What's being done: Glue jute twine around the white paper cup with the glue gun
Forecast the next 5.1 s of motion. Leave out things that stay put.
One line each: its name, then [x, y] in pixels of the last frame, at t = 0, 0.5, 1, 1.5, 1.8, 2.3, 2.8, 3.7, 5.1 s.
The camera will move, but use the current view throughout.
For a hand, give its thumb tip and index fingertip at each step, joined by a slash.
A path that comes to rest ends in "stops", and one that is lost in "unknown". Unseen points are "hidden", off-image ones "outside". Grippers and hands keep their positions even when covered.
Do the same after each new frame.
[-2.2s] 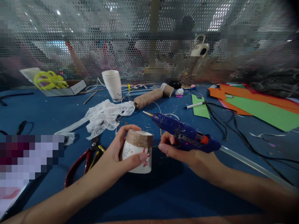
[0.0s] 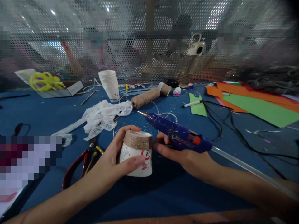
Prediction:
white paper cup wrapped with twine: [137, 154] [138, 155] [138, 151] [137, 150] [132, 146] [129, 143] [129, 143] [129, 144] [130, 140]
blue hot glue gun: [178, 133] [178, 133] [178, 134] [180, 136] [189, 136] [192, 138] [187, 147] [187, 149] [185, 150]
jute twine strand: [154, 146] [154, 146] [153, 146] [153, 148] [154, 147] [150, 141] [156, 128] stops
left hand: [146, 153]/[137, 132] [145, 152]/[139, 131] [146, 149]/[138, 128] [148, 149]/[139, 129] [140, 143]/[132, 127] [137, 140]/[132, 126] [136, 139]/[132, 124] [135, 141]/[133, 125] [138, 137]/[130, 123]
right hand: [153, 150]/[168, 146] [153, 148]/[167, 147] [153, 146]/[166, 147] [152, 148]/[166, 150] [162, 142]/[168, 145] [166, 144]/[176, 153] [168, 150]/[182, 154] [173, 152]/[183, 155] [174, 151]/[190, 153]

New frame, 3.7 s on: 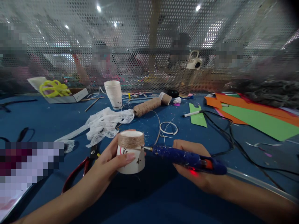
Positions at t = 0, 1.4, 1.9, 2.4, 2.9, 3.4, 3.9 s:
blue hot glue gun: [188, 160] [186, 162] [184, 164] [185, 168] [186, 169] [188, 169] [189, 169]
right hand: [174, 163]/[184, 166] [175, 162]/[191, 164] [174, 164]/[188, 165] [176, 163]/[187, 166] [177, 166]/[187, 168] [179, 166]/[190, 167] [180, 164]/[191, 167]

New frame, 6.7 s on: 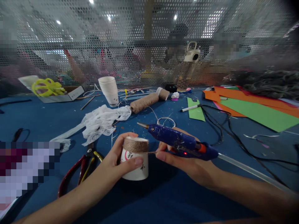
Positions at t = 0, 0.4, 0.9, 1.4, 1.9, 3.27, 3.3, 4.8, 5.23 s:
white paper cup wrapped with twine: [135, 159] [135, 159] [136, 159] [137, 160] [137, 161] [140, 154] [140, 154] [129, 151] [129, 151]
blue hot glue gun: [181, 141] [179, 140] [176, 138] [175, 138] [173, 139] [177, 137] [177, 137] [194, 162] [192, 160]
jute twine strand: [152, 152] [152, 152] [152, 151] [153, 152] [153, 153] [155, 148] [155, 148] [157, 136] [156, 136]
left hand: [144, 153]/[136, 137] [145, 154]/[135, 138] [145, 155]/[135, 137] [146, 158]/[136, 138] [147, 160]/[136, 138] [143, 152]/[140, 136] [142, 152]/[141, 137] [139, 151]/[135, 136] [137, 151]/[134, 133]
right hand: [155, 154]/[161, 155] [155, 151]/[161, 154] [155, 150]/[161, 153] [156, 151]/[164, 151] [155, 153]/[162, 152] [158, 148]/[161, 145] [158, 148]/[161, 144] [174, 162]/[189, 165] [175, 159]/[189, 161]

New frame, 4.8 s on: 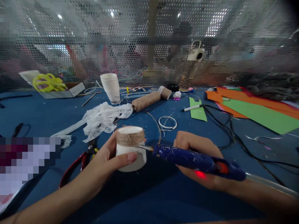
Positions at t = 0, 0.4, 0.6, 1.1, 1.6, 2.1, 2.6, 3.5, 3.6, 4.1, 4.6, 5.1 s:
blue hot glue gun: [196, 162] [194, 160] [194, 162] [193, 164] [193, 167] [192, 167] [192, 163] [192, 161] [193, 161] [195, 170] [195, 168] [194, 162]
left hand: [141, 149]/[136, 134] [139, 149]/[135, 131] [139, 149]/[135, 130] [142, 148]/[137, 132] [140, 150]/[135, 131] [140, 150]/[134, 133] [141, 147]/[134, 130] [135, 148]/[130, 129] [136, 148]/[131, 129] [138, 148]/[133, 131] [137, 148]/[133, 131] [135, 148]/[133, 132]

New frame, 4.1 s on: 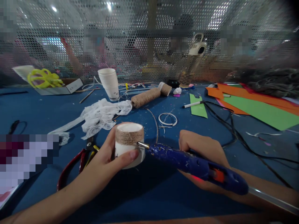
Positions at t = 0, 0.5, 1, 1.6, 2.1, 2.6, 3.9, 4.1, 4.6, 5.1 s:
white paper cup wrapped with twine: [130, 146] [128, 145] [126, 146] [128, 146] [127, 146] [136, 150] [136, 151] [137, 151] [137, 153] [137, 154]
blue hot glue gun: [195, 166] [196, 164] [194, 159] [196, 161] [191, 149] [185, 127] [192, 129] [190, 128] [188, 128] [185, 129]
jute twine strand: [157, 132] [157, 131] [156, 131] [156, 131] [155, 128] [158, 141] [157, 144] stops
left hand: [137, 145]/[132, 127] [136, 145]/[132, 127] [134, 145]/[132, 129] [136, 145]/[134, 128] [135, 147]/[133, 130] [143, 150]/[141, 135] [144, 149]/[136, 132] [144, 151]/[134, 133] [144, 152]/[133, 137] [144, 153]/[134, 138]
right hand: [179, 158]/[191, 160] [180, 158]/[193, 160] [178, 154]/[194, 157] [180, 155]/[195, 159] [179, 149]/[194, 153] [162, 137]/[162, 138] [163, 142]/[167, 148] [163, 141]/[168, 147] [162, 141]/[169, 147] [161, 142]/[167, 148]

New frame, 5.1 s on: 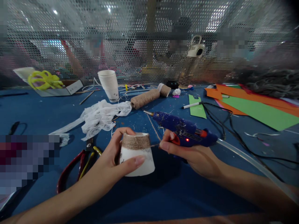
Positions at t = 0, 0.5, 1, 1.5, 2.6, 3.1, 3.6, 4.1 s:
white paper cup wrapped with twine: [137, 154] [138, 155] [139, 157] [140, 158] [141, 153] [139, 147] [135, 146] [135, 149]
jute twine strand: [155, 146] [155, 147] [155, 148] [156, 149] [156, 143] [154, 140] [151, 141] [153, 141]
left hand: [144, 154]/[134, 139] [144, 156]/[134, 140] [145, 159]/[136, 142] [146, 161]/[136, 143] [145, 151]/[141, 125] [140, 138]/[138, 127] [144, 147]/[143, 132] [144, 153]/[137, 129]
right hand: [160, 143]/[166, 149] [159, 145]/[164, 148] [158, 146]/[163, 146] [158, 147]/[165, 147] [159, 143]/[162, 146] [158, 141]/[157, 142] [158, 146]/[158, 142] [161, 141]/[163, 136]

